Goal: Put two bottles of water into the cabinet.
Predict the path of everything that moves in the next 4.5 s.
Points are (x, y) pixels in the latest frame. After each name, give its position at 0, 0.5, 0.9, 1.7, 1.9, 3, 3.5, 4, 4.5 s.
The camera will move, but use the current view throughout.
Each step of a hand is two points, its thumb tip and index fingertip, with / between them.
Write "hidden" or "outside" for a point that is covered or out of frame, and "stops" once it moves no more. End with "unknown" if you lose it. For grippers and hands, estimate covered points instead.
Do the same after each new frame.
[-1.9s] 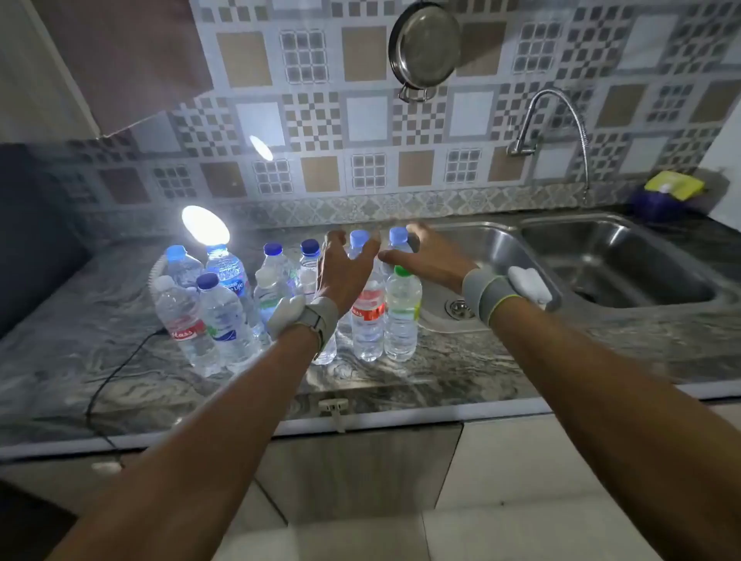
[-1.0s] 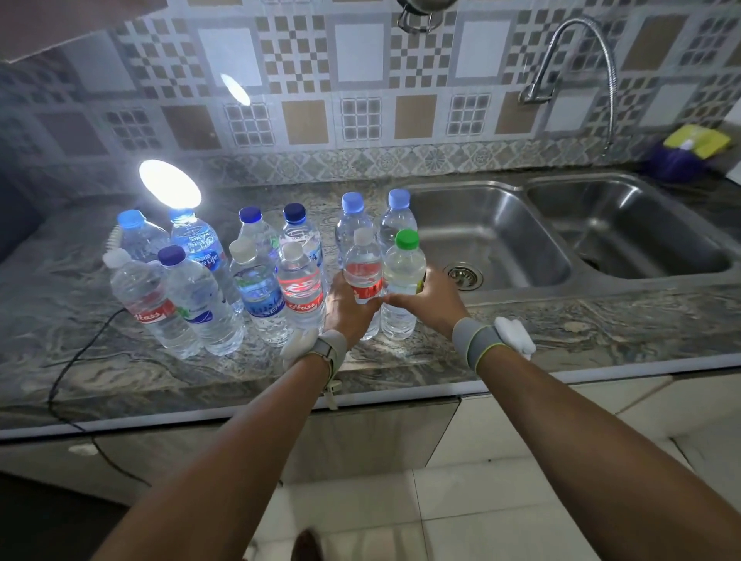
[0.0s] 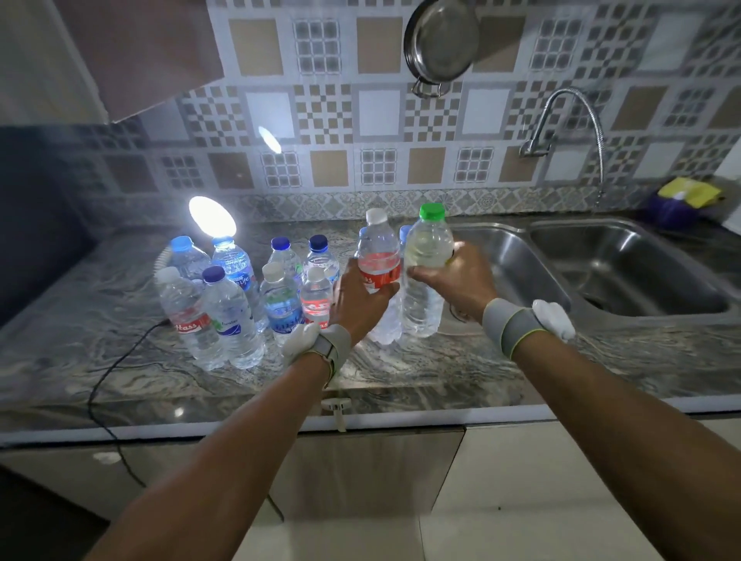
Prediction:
red-label water bottle with white cap: (380, 278) (354, 135) outside outside outside outside outside outside outside
green-capped water bottle: (426, 271) (420, 152) outside outside outside outside outside outside outside
left hand: (396, 284)/(374, 264) (377, 142)/(346, 125) outside outside outside outside outside outside outside
right hand: (409, 271)/(421, 266) (395, 140)/(416, 126) outside outside outside outside outside outside outside

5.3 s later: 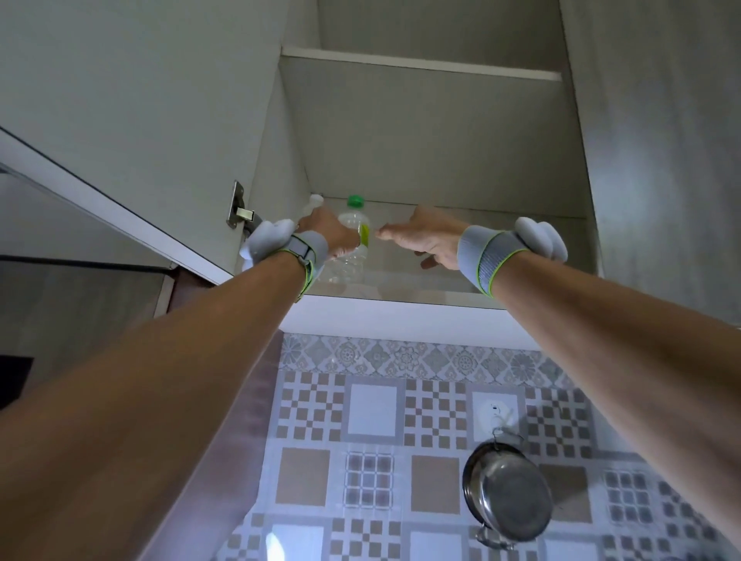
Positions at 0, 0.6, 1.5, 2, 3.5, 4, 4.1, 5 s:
red-label water bottle with white cap: hidden hidden hidden hidden hidden hidden outside (530, 339)
left hand: (360, 229)/(330, 227) (384, 258)/(354, 256) outside outside unknown
right hand: (377, 227)/(398, 227) (426, 288)/(444, 286) outside outside unknown

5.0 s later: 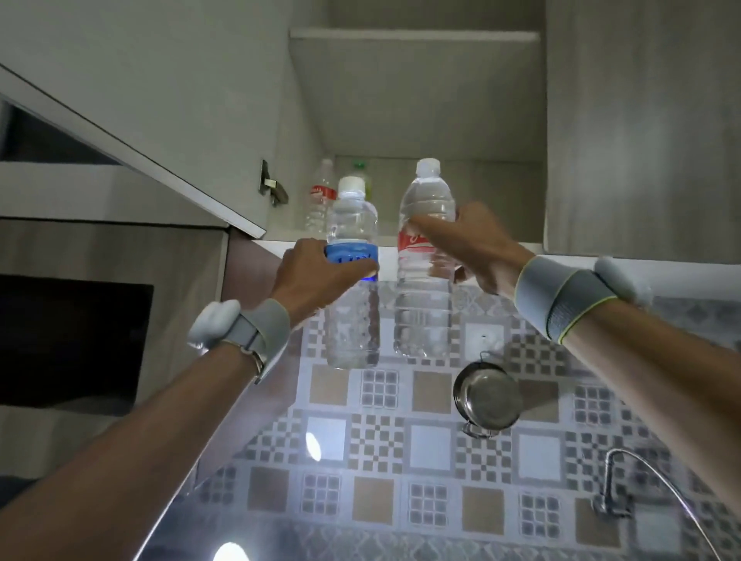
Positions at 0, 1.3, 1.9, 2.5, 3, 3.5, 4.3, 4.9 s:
blue-label water bottle with white cap: (352, 273) (381, 187) (394, 200) (388, 203) (388, 204) (386, 206) (392, 210) (392, 210)
red-label water bottle with white cap: (425, 259) (426, 180) (432, 196) (421, 202) stops
left hand: (377, 263)/(359, 266) (403, 179)/(386, 176) (412, 203)/(394, 191) (406, 204)/(388, 192) (406, 206)/(388, 194) (401, 205)/(387, 201) (408, 187)/(393, 201) (379, 236)/(357, 245)
right hand: (406, 226)/(412, 235) (412, 161)/(421, 160) (425, 194)/(429, 190) (413, 199)/(418, 200) (409, 202)/(411, 213) (408, 204)/(430, 207) (423, 198)/(441, 195) (397, 278)/(413, 277)

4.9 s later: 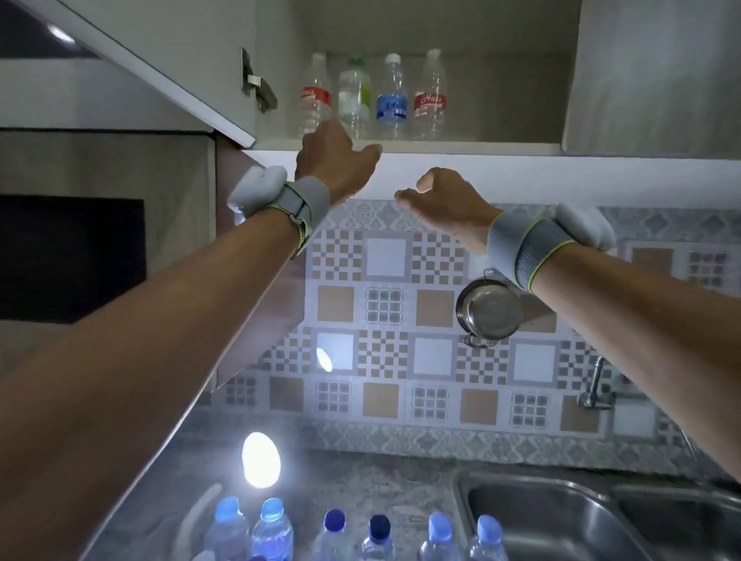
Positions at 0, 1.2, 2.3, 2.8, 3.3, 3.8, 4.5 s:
red-label water bottle with white cap: hidden outside outside outside (222, 556) (325, 359) (442, 120)
water bottle with dark blue cap: hidden outside outside outside (325, 532) (435, 360) (545, 120)
left hand: (378, 139)/(353, 152) outside/(166, 539) outside outside (258, 540)/(238, 522) (358, 344)/(341, 335) (468, 106)/(446, 109)
right hand: (398, 188)/(415, 187) outside/(278, 541) outside outside (307, 518)/(329, 488) (409, 340)/(430, 346) (516, 102)/(533, 97)

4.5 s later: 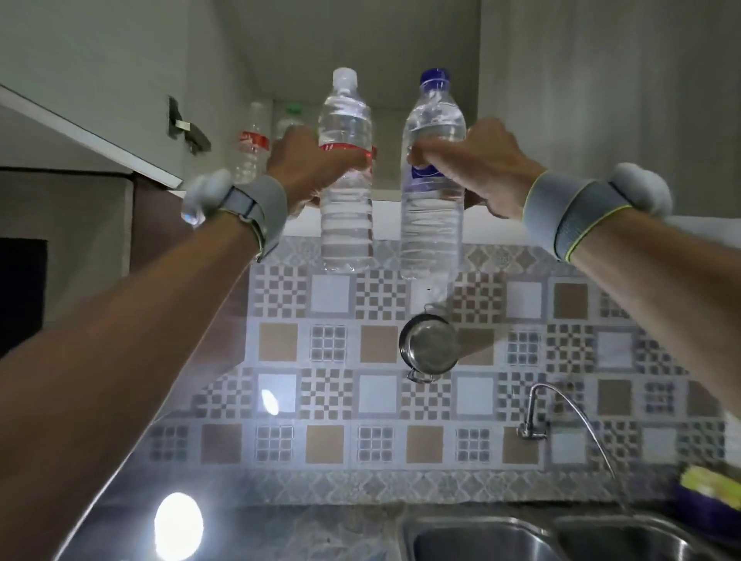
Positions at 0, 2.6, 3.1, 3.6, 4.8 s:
red-label water bottle with white cap: (345, 171) (396, 153) stops
water bottle with dark blue cap: (433, 176) hidden hidden (427, 154) (427, 154)
left hand: (371, 159)/(353, 161) (404, 157)/(399, 154) unknown

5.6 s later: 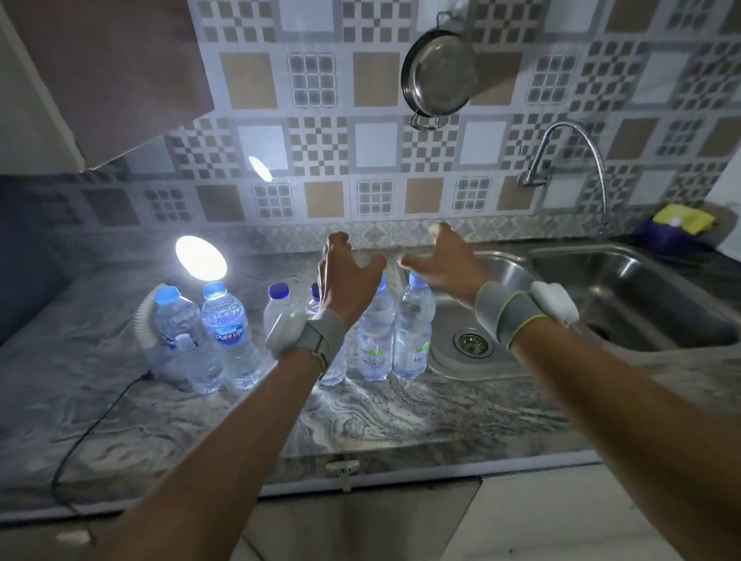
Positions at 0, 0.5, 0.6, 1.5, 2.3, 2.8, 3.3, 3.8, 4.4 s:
Le Minerale bottle with light blue cap: (375, 332) (377, 320) (378, 320) (385, 297) (355, 75) outside hidden hidden outside
Le Minerale bottle with light blue cap: (413, 327) (413, 320) (413, 320) (425, 288) (480, 59) outside hidden outside outside
left hand: (383, 250)/(348, 234) (393, 320)/(350, 292) (394, 324)/(356, 299) (401, 300)/(375, 281) (385, 82)/(336, 51) outside unknown
right hand: (400, 255)/(431, 232) (403, 321)/(432, 296) (399, 325)/(424, 303) (409, 292)/(423, 276) (424, 38)/(444, 41) outside unknown

